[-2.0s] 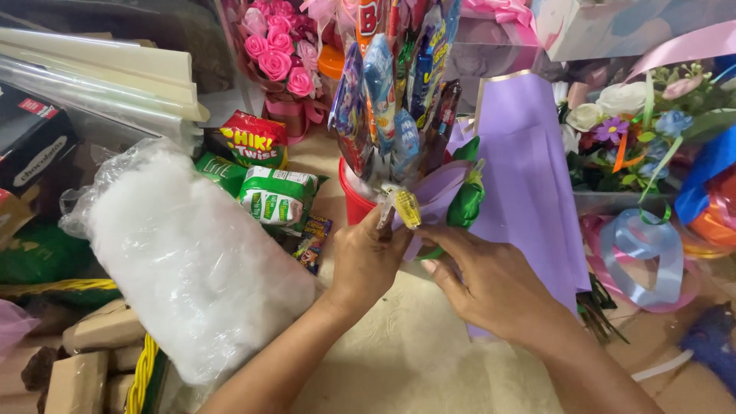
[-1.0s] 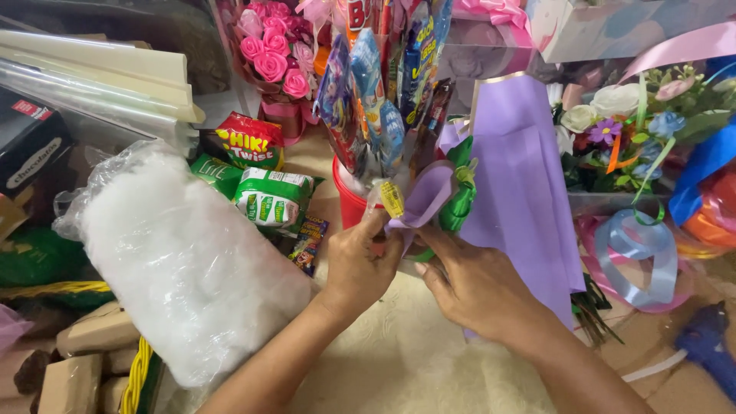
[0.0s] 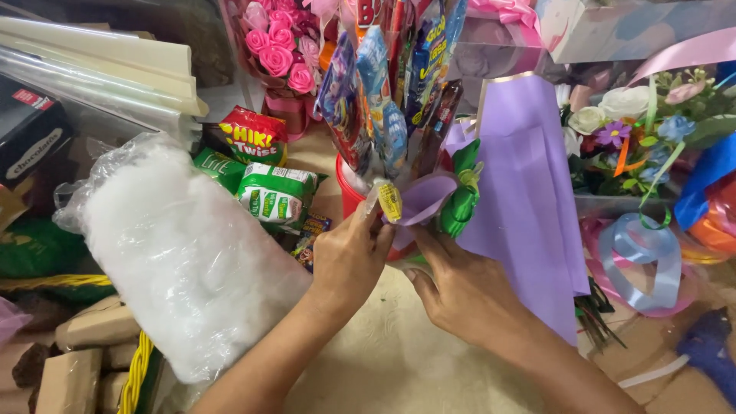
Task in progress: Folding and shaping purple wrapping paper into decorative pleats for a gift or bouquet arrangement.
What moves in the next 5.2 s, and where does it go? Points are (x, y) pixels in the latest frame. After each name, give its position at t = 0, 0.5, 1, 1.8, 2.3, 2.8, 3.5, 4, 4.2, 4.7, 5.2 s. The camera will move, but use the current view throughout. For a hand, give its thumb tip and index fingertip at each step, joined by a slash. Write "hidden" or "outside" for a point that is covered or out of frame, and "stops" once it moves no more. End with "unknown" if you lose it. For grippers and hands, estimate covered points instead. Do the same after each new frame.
small purple paper piece with gold edge: (423, 205) (418, 206) (418, 205) (422, 227) (435, 323) (429, 324) (419, 332) (400, 335) (384, 305) stops
long purple wrapping paper sheet: (520, 224) (520, 224) (520, 224) (520, 224) (520, 224) (520, 224) (521, 227) (538, 210) (599, 210) (492, 336) (502, 350)
left hand: (385, 225)/(378, 189) (381, 219)/(380, 187) (386, 217)/(387, 198) (399, 232)/(397, 228) (425, 313)/(423, 316) (414, 324)/(415, 315) (399, 307)/(397, 312) (375, 308)/(370, 283) (379, 298)/(365, 252) (434, 366)/(431, 311) (426, 369)/(433, 355)
right hand: (412, 273)/(409, 222) (409, 274)/(416, 222) (406, 273)/(418, 228) (423, 284)/(424, 241) (457, 292)/(437, 281) (461, 304)/(436, 278) (503, 263)/(503, 258) (571, 239)/(572, 211) (619, 272)/(633, 230) (533, 400)/(545, 341) (526, 375)/(522, 364)

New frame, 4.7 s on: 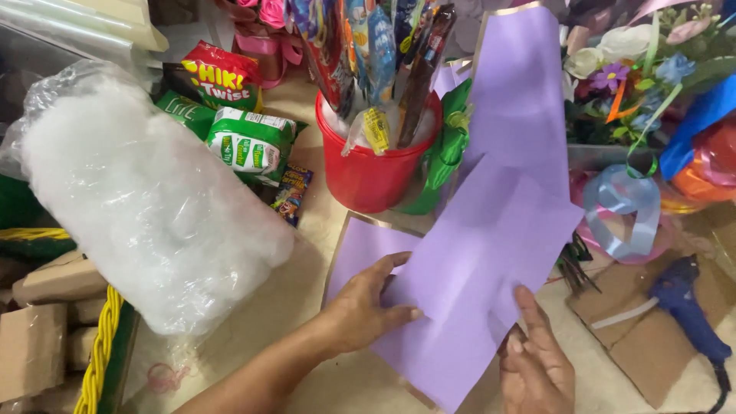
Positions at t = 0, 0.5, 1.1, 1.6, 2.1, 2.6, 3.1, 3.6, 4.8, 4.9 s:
long purple wrapping paper sheet: (477, 282) (487, 295) (414, 337) (407, 351) (406, 339) (384, 302) (387, 293) (390, 298) (383, 298) (381, 298)
left hand: (420, 311)/(417, 260) (411, 314)/(418, 301) (395, 262)/(382, 287) (388, 260)/(374, 285) (397, 270)/(393, 279) (356, 226)/(378, 226) (355, 224)/(373, 234) (366, 247)/(375, 239) (357, 277)/(362, 256) (356, 278)/(361, 253)
right hand: (514, 340)/(528, 286) (508, 318)/(505, 309) (464, 336)/(466, 318) (465, 327)/(454, 306) (458, 325)/(450, 298) (458, 274)/(423, 262) (474, 269)/(432, 265) (470, 259)/(443, 231) (427, 277)/(425, 245) (425, 278)/(422, 253)

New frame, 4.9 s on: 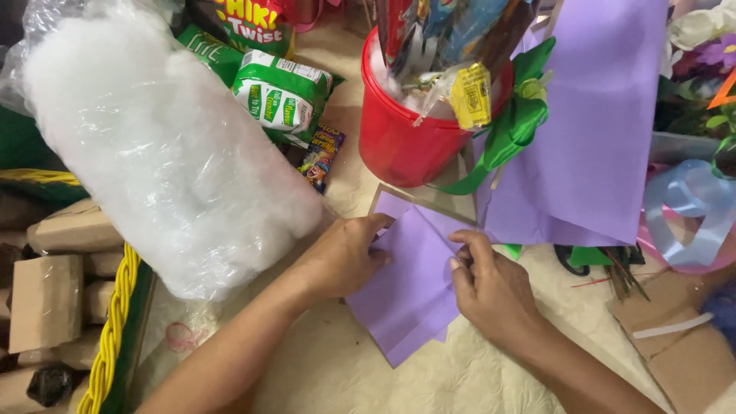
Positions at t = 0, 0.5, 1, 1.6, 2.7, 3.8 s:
long purple wrapping paper sheet: (408, 282) (402, 282) (399, 295) (411, 297) (412, 296) (419, 286)
left hand: (385, 258)/(390, 232) (381, 255)/(395, 206) (449, 291)/(435, 241) (437, 276)/(415, 208) (436, 274)/(407, 202) (433, 273)/(410, 202)
right hand: (457, 265)/(457, 237) (453, 274)/(437, 248) (455, 277)/(438, 250) (455, 274)/(450, 256) (451, 268)/(454, 255) (563, 169)/(598, 114)

